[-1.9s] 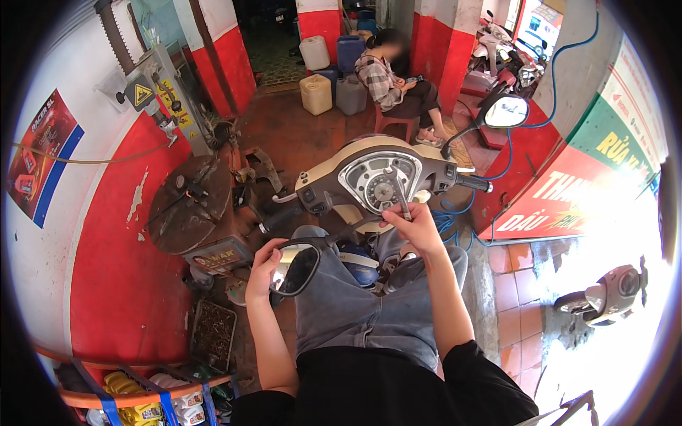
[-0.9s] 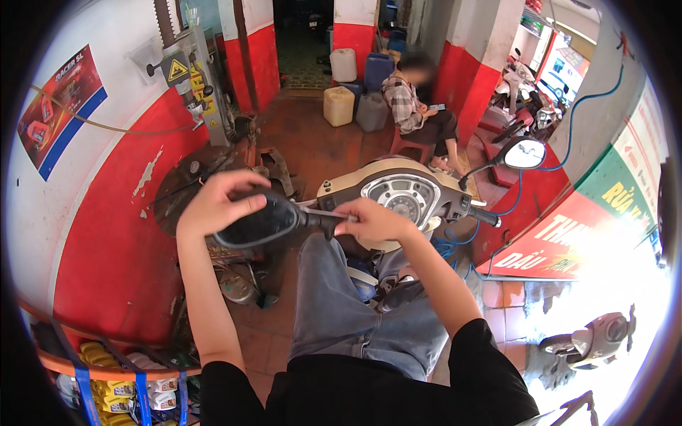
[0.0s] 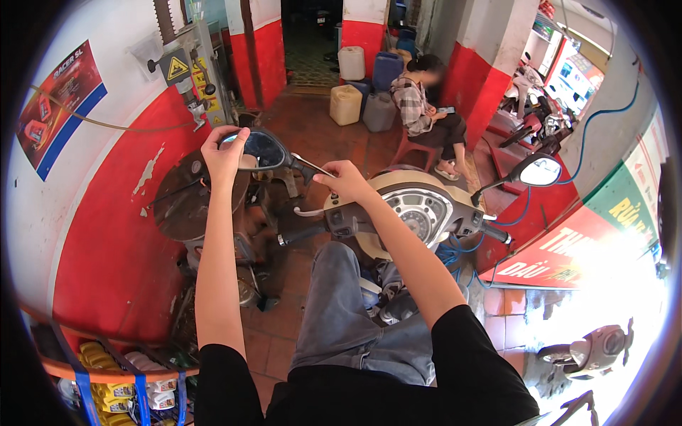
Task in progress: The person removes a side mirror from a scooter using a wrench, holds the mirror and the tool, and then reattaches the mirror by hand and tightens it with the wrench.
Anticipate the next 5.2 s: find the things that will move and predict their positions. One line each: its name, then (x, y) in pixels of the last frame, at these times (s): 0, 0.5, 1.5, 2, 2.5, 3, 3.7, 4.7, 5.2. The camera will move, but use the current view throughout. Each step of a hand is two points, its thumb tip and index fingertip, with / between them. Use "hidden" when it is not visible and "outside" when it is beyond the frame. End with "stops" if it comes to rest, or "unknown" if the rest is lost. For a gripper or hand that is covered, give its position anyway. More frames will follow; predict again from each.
black scooter side mirror: (259, 150) (265, 163) (365, 118) (338, 100) (299, 115) (249, 154) (296, 182) (359, 114) (314, 111)
silver wrench: (317, 168) (319, 171) (348, 172) (343, 162) (342, 156) (333, 158) (363, 152) (365, 153) (367, 156)
left hand: (246, 131)/(239, 131) (255, 143)/(241, 143) (392, 116)/(384, 92) (348, 95)/(332, 68) (324, 130)/(323, 141) (290, 159)/(294, 162) (335, 168)/(326, 186) (355, 145)/(346, 160) (318, 135)/(323, 151)
right hand: (315, 179)/(319, 177) (321, 184)/(324, 177) (325, 185)/(335, 175) (323, 177)/(341, 177) (321, 176)/(338, 175) (318, 181)/(336, 181) (347, 158)/(349, 168) (362, 156)/(357, 168) (365, 155)/(359, 168)

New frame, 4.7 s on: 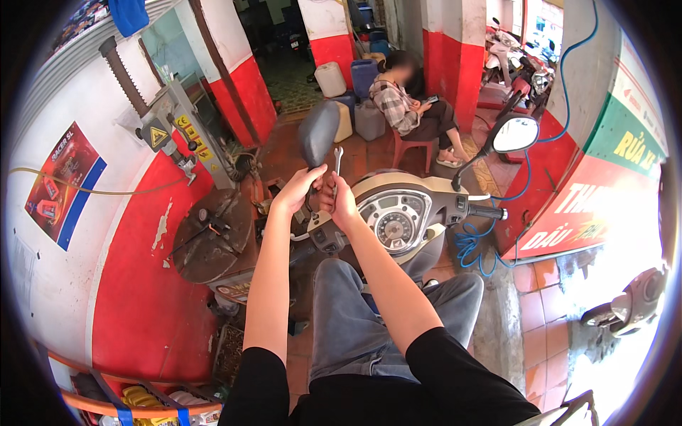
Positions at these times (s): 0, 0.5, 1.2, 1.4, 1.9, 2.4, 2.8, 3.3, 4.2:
black scooter side mirror: (319, 135) (281, 143) (234, 241) (237, 215) (273, 204) (329, 166) (298, 138) (284, 142) (250, 207)
silver wrench: (337, 169) (338, 172) (334, 172) (335, 173) (334, 173) (335, 194) (336, 173) stops
left hand: (323, 165)/(319, 181) (291, 164)/(299, 177) (281, 215)/(282, 211) (288, 202)/(288, 201) (308, 188)/(293, 199) (325, 183)/(325, 187) (323, 169)/(313, 188) (304, 166)/(301, 180) (273, 204)/(280, 206)

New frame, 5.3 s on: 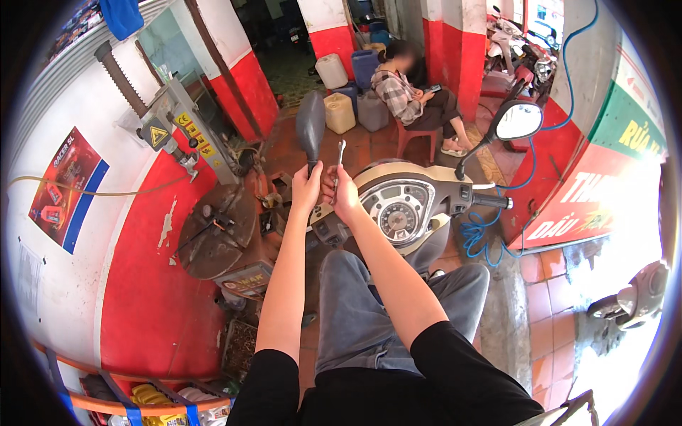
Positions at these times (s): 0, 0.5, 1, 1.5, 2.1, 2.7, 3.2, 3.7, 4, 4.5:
black scooter side mirror: (311, 126) (328, 125) (341, 151) (290, 196) (246, 174) (331, 123) (343, 167) (259, 207) (243, 205) (269, 200)
silver wrench: (339, 164) (327, 170) (315, 176) (301, 184) (282, 167) (335, 154) (306, 169) (279, 184) (276, 184) (287, 182)
left hand: (321, 162)/(324, 174) (328, 169)/(324, 184) (321, 194)/(315, 188) (310, 198)/(313, 191) (318, 194)/(301, 181) (321, 195)/(318, 179) (321, 200)/(316, 193) (316, 204)/(316, 201) stops
right hand: (339, 164)/(329, 173) (319, 155)/(322, 147) (306, 178)/(315, 170) (305, 201)/(294, 187) (282, 192)/(287, 177) (321, 166)/(324, 160) (311, 193)/(316, 183) (290, 208)/(286, 194) (284, 206)/(284, 193) (293, 205)/(291, 191)

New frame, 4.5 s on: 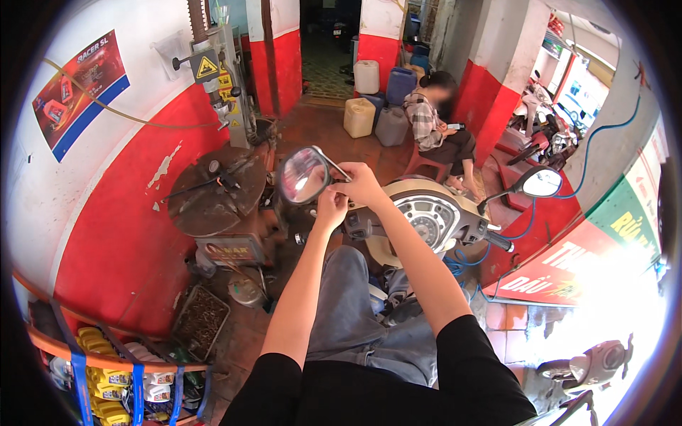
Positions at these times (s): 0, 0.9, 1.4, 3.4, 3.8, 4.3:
black scooter side mirror: (304, 176) (318, 125) (298, 135) (297, 134) (282, 148) (328, 181)
silver wrench: (334, 165) (344, 146) (329, 150) (343, 156) (355, 167) (358, 166)
left hand: (345, 194)/(344, 188) (350, 191)/(346, 192) (350, 189)/(345, 190) (316, 136)/(322, 138) (309, 145)/(317, 150) (348, 187)/(348, 177)
right hand: (332, 188)/(333, 175) (332, 164)/(342, 162) (328, 167)/(339, 168) (338, 180)/(348, 174) (350, 192)/(365, 188) (354, 189)/(363, 186)

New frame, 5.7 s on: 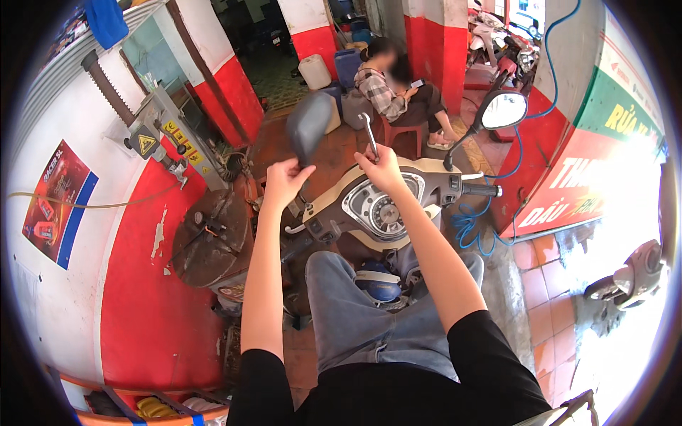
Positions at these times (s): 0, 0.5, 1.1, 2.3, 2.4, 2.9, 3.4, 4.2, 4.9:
black scooter side mirror: (309, 127) (237, 218) (223, 206) (248, 159) (224, 194) (273, 135) (319, 145) (316, 149) (232, 216)
silver wrench: (371, 137) hidden hidden (357, 138) (356, 138) (355, 138) (360, 143) (370, 136) (366, 139)
left hand: (311, 170)/(303, 173) (279, 198)/(277, 195) (272, 195)/(271, 189) (281, 172)/(282, 170) (271, 189)/(272, 185) (299, 167)/(297, 173) (307, 185)/(301, 183) (309, 188)/(303, 186) (271, 188)/(275, 207)

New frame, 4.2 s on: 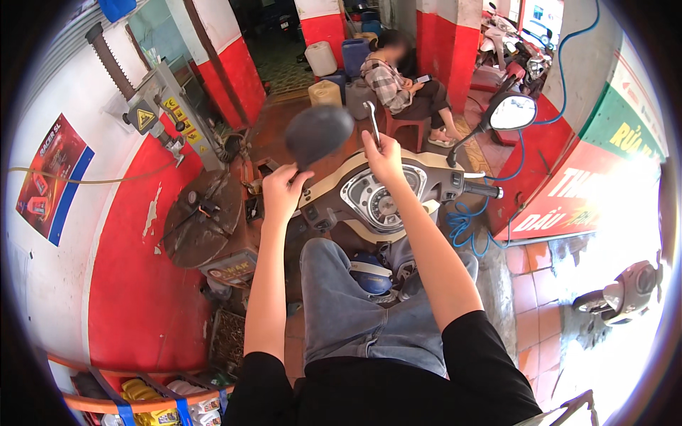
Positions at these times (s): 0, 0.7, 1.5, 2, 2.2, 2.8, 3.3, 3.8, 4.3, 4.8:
black scooter side mirror: (319, 133) (226, 197) (224, 174) stops
silver wrench: (375, 125) (371, 127) (319, 196) (314, 201) (315, 199) (310, 200) (310, 198) (318, 184) (313, 182) (327, 179)
left hand: (308, 173)/(303, 170) (269, 170)/(271, 190) (269, 158)/(267, 181) stops
right hand: (364, 135)/(372, 152) (363, 135)/(367, 152) (323, 200)/(331, 202) (321, 214)/(324, 210) (325, 213)/(326, 206) (310, 218)/(315, 207) (315, 211)/(316, 197) (326, 183)/(324, 179) (321, 174)/(317, 172) (337, 185)/(332, 173)

